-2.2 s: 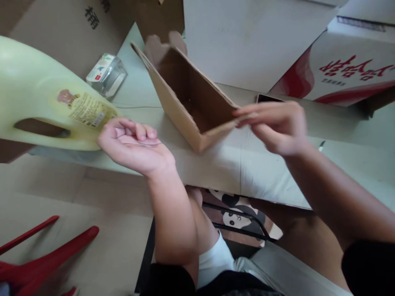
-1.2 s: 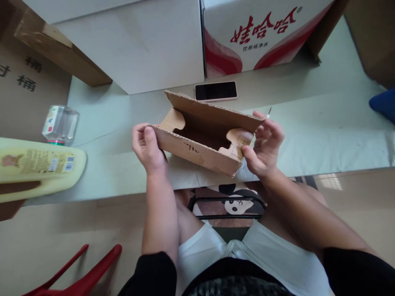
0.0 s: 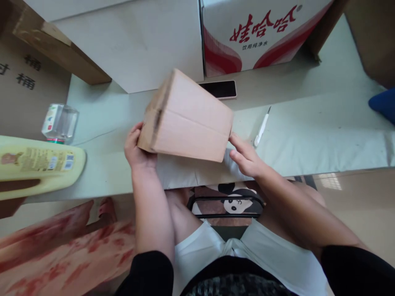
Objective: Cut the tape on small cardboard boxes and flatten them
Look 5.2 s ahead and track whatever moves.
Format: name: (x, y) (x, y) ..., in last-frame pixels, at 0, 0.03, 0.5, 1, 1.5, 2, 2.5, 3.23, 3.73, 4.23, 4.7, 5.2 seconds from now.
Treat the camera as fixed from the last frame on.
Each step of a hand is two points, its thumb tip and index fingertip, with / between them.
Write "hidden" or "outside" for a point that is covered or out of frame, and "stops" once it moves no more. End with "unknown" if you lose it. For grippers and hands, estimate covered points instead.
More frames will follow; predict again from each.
small brown cardboard box: (188, 118) (187, 113) (208, 104) (192, 135) (195, 136) (197, 136) stops
white utility knife: (262, 128) (262, 128) (262, 128) (262, 128) (263, 129) (253, 123) (249, 191) (245, 196) (250, 196) (247, 190) (258, 193) (257, 154)
left hand: (135, 128)/(142, 123) (138, 127)/(145, 123) (181, 132)/(197, 145) (169, 130)/(160, 112) (174, 132)/(165, 117) (177, 133)/(167, 118) stops
right hand: (229, 153)/(213, 132) (228, 154)/(213, 130) (245, 140)/(235, 117) (226, 153)/(216, 143) (254, 136)/(261, 124) (262, 136)/(251, 133) (242, 204)/(242, 205) (238, 216)/(241, 210) (248, 212)/(249, 210) (243, 201)/(239, 200) (259, 201)/(250, 205) unknown

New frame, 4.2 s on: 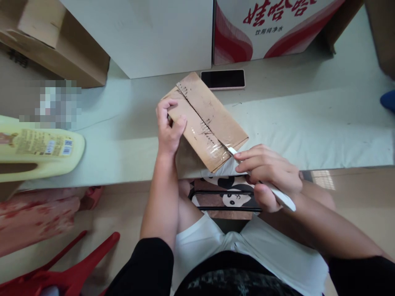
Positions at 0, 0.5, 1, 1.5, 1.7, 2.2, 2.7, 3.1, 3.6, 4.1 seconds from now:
small brown cardboard box: (206, 125) (207, 123) (206, 122) (203, 123) (187, 120) (212, 109) (210, 106) (212, 104) (219, 111) (205, 113)
white utility knife: (259, 178) (272, 181) (265, 145) (262, 130) (258, 130) (262, 122) stops
left hand: (184, 121)/(175, 104) (185, 121)/(176, 105) (184, 120)/(175, 104) (176, 117)/(169, 108) (146, 108)/(147, 108) (168, 109)/(174, 112) (174, 116)/(181, 117) (169, 112)/(174, 121) (172, 115)/(171, 114) (149, 112)/(160, 123)
right hand: (256, 187)/(250, 188) (275, 187)/(262, 193) unknown

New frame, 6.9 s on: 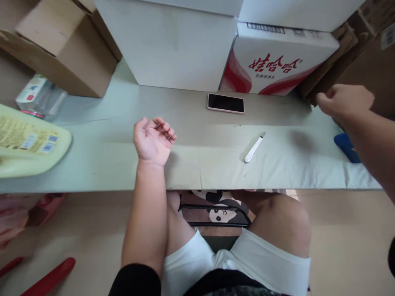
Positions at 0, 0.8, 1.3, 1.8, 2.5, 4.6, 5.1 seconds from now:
small brown cardboard box: (67, 49) (67, 49) (85, 71) (140, 105) (208, 146) (211, 116) (215, 124)
left hand: (142, 112)/(157, 123) (71, 133)/(86, 138) (40, 150)/(67, 154) (80, 122)/(105, 120) (168, 126)/(178, 132) (181, 119)/(191, 128) (197, 127)/(198, 128)

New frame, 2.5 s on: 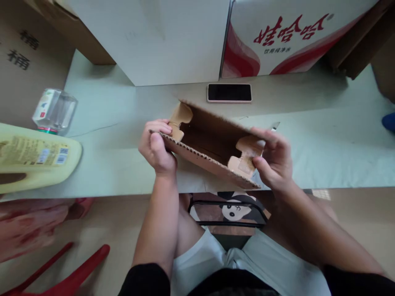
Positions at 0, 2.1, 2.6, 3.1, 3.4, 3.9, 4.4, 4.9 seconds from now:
small brown cardboard box: (211, 144) (213, 109) (219, 118) (214, 141) stops
white utility knife: (274, 128) (274, 128) (274, 128) (274, 128) (274, 128) (274, 128) (269, 135) (279, 132)
left hand: (151, 133)/(168, 137) (175, 120)/(189, 127) (194, 126)/(197, 126) unknown
right hand: (253, 160)/(262, 133) (245, 166)/(242, 133) (258, 157)/(251, 127) (257, 166)/(237, 140) (257, 163)/(237, 137) (259, 163)/(239, 141) (254, 149)/(256, 150) (281, 140)/(268, 132)

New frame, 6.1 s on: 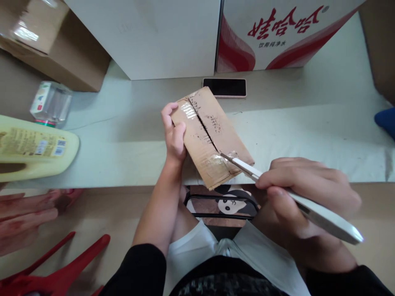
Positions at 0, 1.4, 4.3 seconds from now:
small brown cardboard box: (211, 137) (212, 139) (213, 114)
left hand: (183, 124)/(176, 107) (183, 123)/(177, 107) (162, 118)/(174, 123)
right hand: (262, 187)/(259, 193) (275, 191)/(267, 203) (235, 144)/(248, 128)

